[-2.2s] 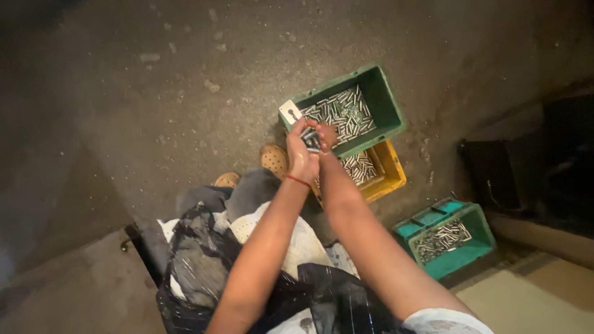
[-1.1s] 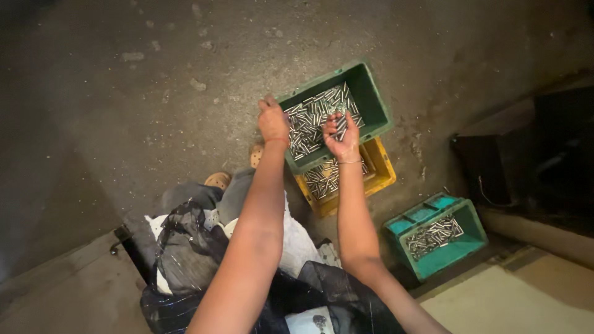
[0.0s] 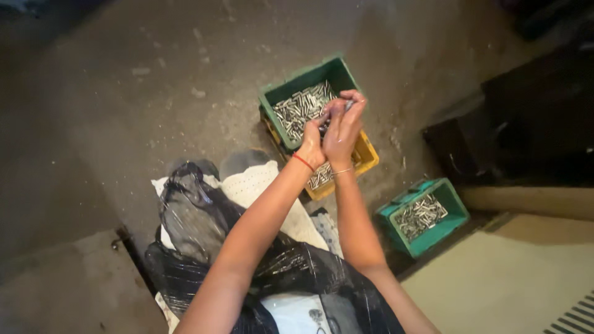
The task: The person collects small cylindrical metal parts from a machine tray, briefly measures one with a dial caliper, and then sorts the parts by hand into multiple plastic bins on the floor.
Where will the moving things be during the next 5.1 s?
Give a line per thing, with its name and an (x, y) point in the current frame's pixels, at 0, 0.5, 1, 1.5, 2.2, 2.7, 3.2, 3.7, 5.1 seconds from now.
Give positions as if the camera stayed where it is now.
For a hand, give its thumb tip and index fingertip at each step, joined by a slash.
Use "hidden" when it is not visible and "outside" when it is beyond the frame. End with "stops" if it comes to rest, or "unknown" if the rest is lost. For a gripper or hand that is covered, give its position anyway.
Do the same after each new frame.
handful of small metal pins: (327, 122) (322, 164) (331, 163) (327, 162) (321, 159) (323, 161) (329, 165) (324, 151) (325, 162)
flat slotted metal gauge plate: (315, 107) (328, 130) (341, 152) (337, 150) hidden hidden (338, 154) (327, 134) (336, 150)
left hand: (328, 109)/(338, 110) (326, 136)/(331, 149) (334, 140)/(340, 152) (331, 139)/(335, 149) (319, 131)/(325, 143) (323, 135)/(330, 146) (333, 140)/(340, 153) (318, 127)/(328, 139) (332, 137)/(335, 149)
right hand: (343, 99)/(346, 93) (363, 149)/(360, 142) (351, 159)/(349, 152) (356, 161)/(353, 156) (359, 164)/(360, 159) (337, 161)/(340, 151) (346, 160)/(344, 155) (326, 167)/(332, 162) (345, 153)/(345, 147)

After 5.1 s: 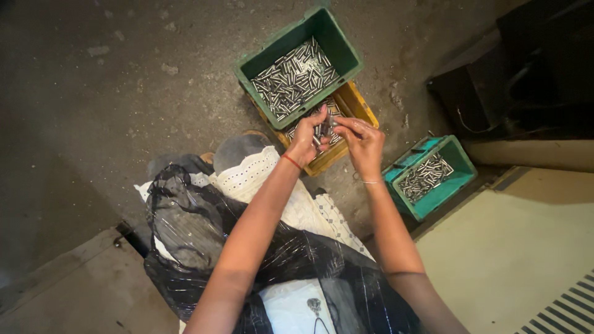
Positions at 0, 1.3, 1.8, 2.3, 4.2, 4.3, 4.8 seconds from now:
handful of small metal pins: (318, 135) (313, 131) (311, 123) (314, 133) (312, 130) (317, 129) (307, 126)
flat slotted metal gauge plate: (329, 122) hidden hidden hidden hidden hidden (312, 118)
left hand: (323, 107)/(328, 120) (304, 106)/(316, 119) (300, 102)/(312, 111) (313, 104)/(323, 114) (306, 103)/(317, 117) (306, 102)/(321, 118) (302, 99)/(311, 112)
right hand: (338, 127)/(338, 120) (496, 87)/(502, 84) (316, 138)/(323, 129) (336, 123)/(336, 110) unknown

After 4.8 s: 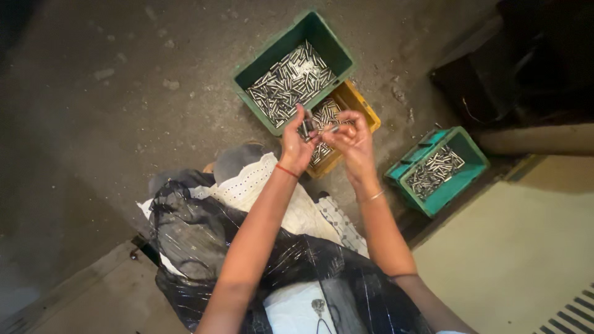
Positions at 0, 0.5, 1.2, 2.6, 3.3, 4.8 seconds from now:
handful of small metal pins: (304, 130) (314, 138) (316, 129) (319, 140) (314, 120) hidden
flat slotted metal gauge plate: (309, 121) (323, 127) (321, 121) (331, 124) hidden (331, 117)
left hand: (298, 103)/(307, 115) (315, 111)/(320, 122) (312, 105)/(320, 113) (325, 112)/(328, 121) (308, 99)/(333, 108) (321, 104)/(333, 110)
right hand: (326, 135)/(335, 118) (331, 133)/(330, 126) (331, 138)/(338, 131) (338, 131)/(339, 123) (319, 136)/(324, 120) (344, 123)/(343, 112)

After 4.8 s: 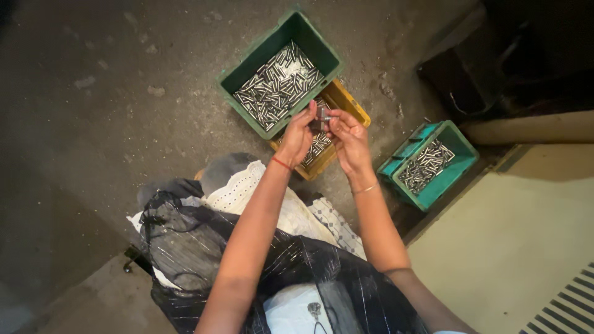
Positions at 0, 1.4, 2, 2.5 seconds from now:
flat slotted metal gauge plate: (321, 117) (323, 119) (245, 112) (241, 107)
left hand: (310, 104)/(323, 110) (315, 108)/(326, 110) (223, 102)/(240, 103) (222, 106)/(240, 104)
right hand: (334, 122)/(332, 111) (327, 129)/(328, 122) (275, 84)/(297, 57) (253, 106)/(235, 87)

